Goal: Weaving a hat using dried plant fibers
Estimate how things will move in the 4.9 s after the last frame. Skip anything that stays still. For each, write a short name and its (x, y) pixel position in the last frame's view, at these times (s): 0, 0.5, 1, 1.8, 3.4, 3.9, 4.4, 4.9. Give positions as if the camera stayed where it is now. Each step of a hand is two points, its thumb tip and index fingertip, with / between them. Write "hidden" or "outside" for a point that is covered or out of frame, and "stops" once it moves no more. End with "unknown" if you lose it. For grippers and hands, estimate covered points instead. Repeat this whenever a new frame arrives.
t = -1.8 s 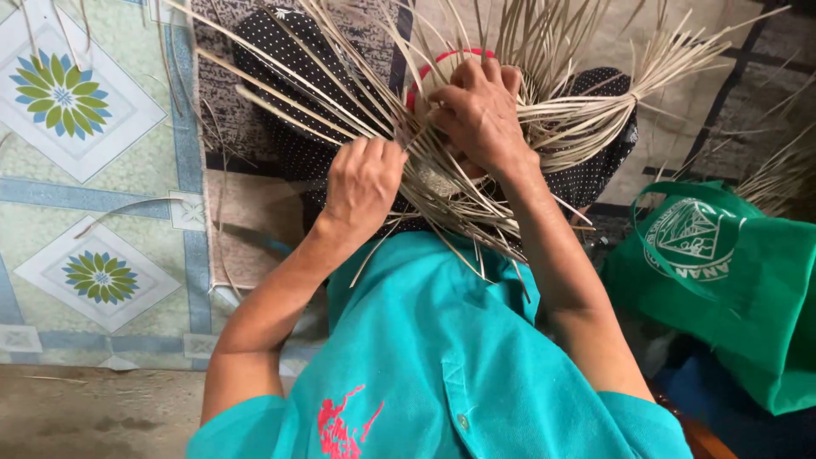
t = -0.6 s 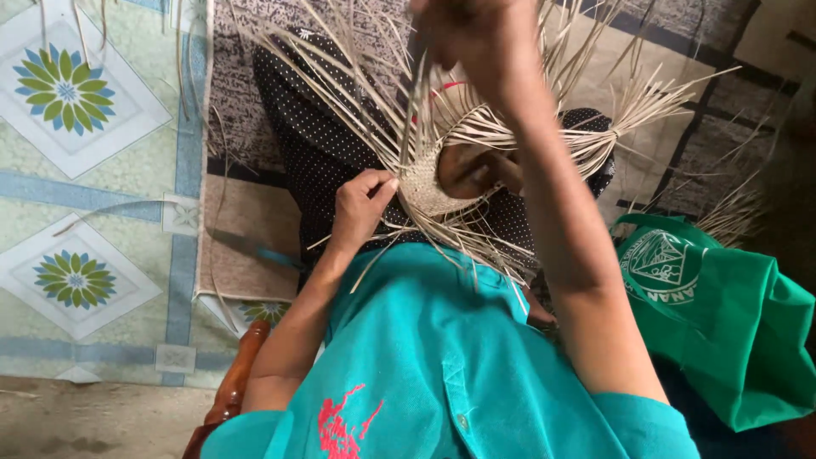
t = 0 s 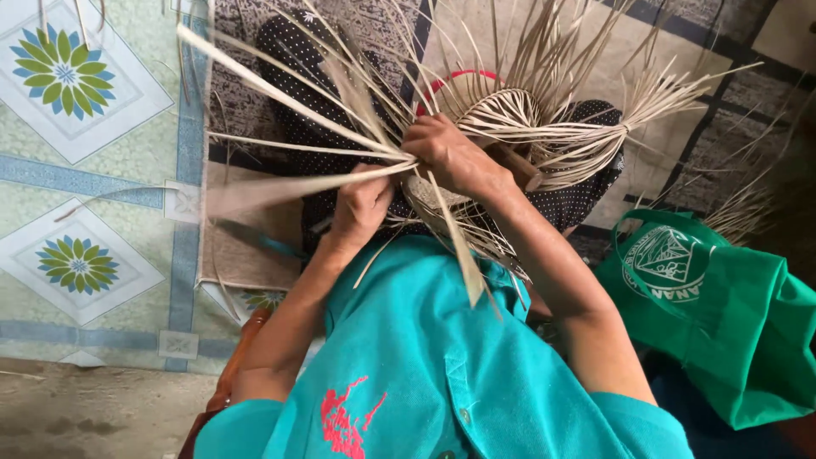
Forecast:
partly woven straw hat with loose fibers: (462, 156) (462, 150) (456, 143) (481, 159) (474, 144) (457, 159) (463, 169) (463, 157)
left hand: (396, 180)/(397, 175) (398, 178)/(394, 176) (399, 172)/(394, 178) (415, 164)/(415, 154) (387, 144)/(383, 142) (405, 168)/(407, 164) (417, 183)/(413, 182) (407, 178)/(407, 186)
right hand: (400, 174)/(415, 169) (398, 165)/(412, 170) (382, 160)/(391, 157) (417, 144)/(419, 150) (439, 122)/(423, 103) (420, 162)/(412, 164) (408, 162)/(410, 159) (425, 163)/(425, 153)

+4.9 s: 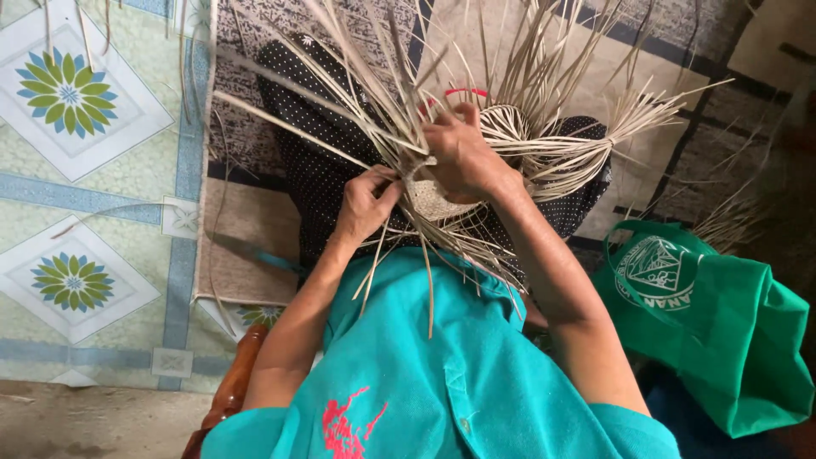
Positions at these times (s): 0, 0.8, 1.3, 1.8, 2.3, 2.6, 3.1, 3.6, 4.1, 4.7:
left hand: (406, 183)/(405, 190) (404, 180)/(408, 180) (401, 186)/(404, 177) (411, 184)/(410, 184) (414, 178)/(409, 174) (413, 181)/(407, 178) (411, 176)/(404, 157) (417, 184)/(418, 181) (417, 170)/(417, 172) (419, 176)/(420, 167)
right hand: (423, 168)/(423, 159) (415, 175)/(420, 163) (389, 162)/(403, 159) (419, 172)/(426, 179) (417, 173)/(420, 159) (423, 164)/(417, 165) (407, 146)/(412, 142) (419, 158)/(417, 164) (430, 170)/(441, 168) (434, 147)/(430, 149)

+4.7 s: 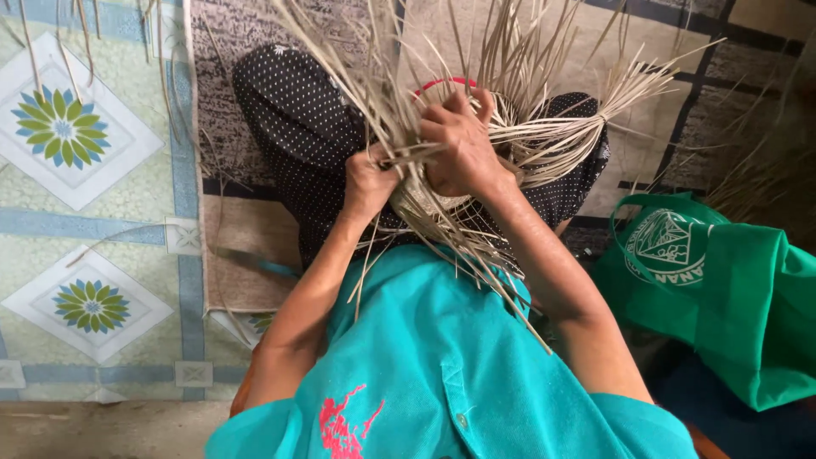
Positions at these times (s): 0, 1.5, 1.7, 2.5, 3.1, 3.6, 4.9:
left hand: (406, 166)/(406, 157) (412, 149)/(410, 154) (413, 148)/(413, 147) (420, 147)/(418, 146) (412, 148)/(405, 156) (428, 146)/(418, 152) (431, 148)/(426, 144)
right hand: (416, 135)/(411, 138) (419, 136)/(426, 132) (414, 118)/(416, 118) (424, 148)/(425, 131) (424, 89)/(427, 99) (427, 133)/(432, 124) (464, 150)/(469, 146)

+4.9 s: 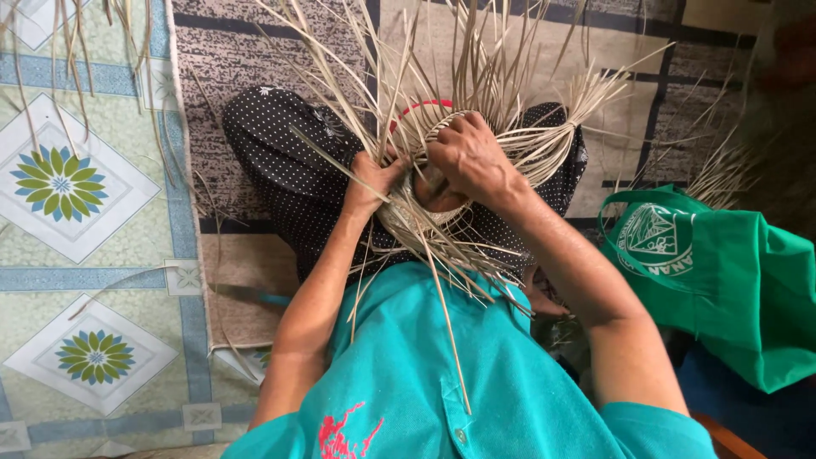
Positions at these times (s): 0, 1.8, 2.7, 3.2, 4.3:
partly woven straw hat with loose fibers: (431, 168) (431, 162) (424, 161) (414, 161) (439, 162)
left hand: (409, 162)/(404, 160) (401, 154)/(397, 164) (376, 138)/(373, 143) (293, 139)/(309, 144) (375, 203)/(370, 197)
right hand: (438, 161)/(441, 156) (458, 11)/(451, 26) (398, 257)/(406, 269) (394, 269)/(410, 252) (331, 147)/(349, 157)

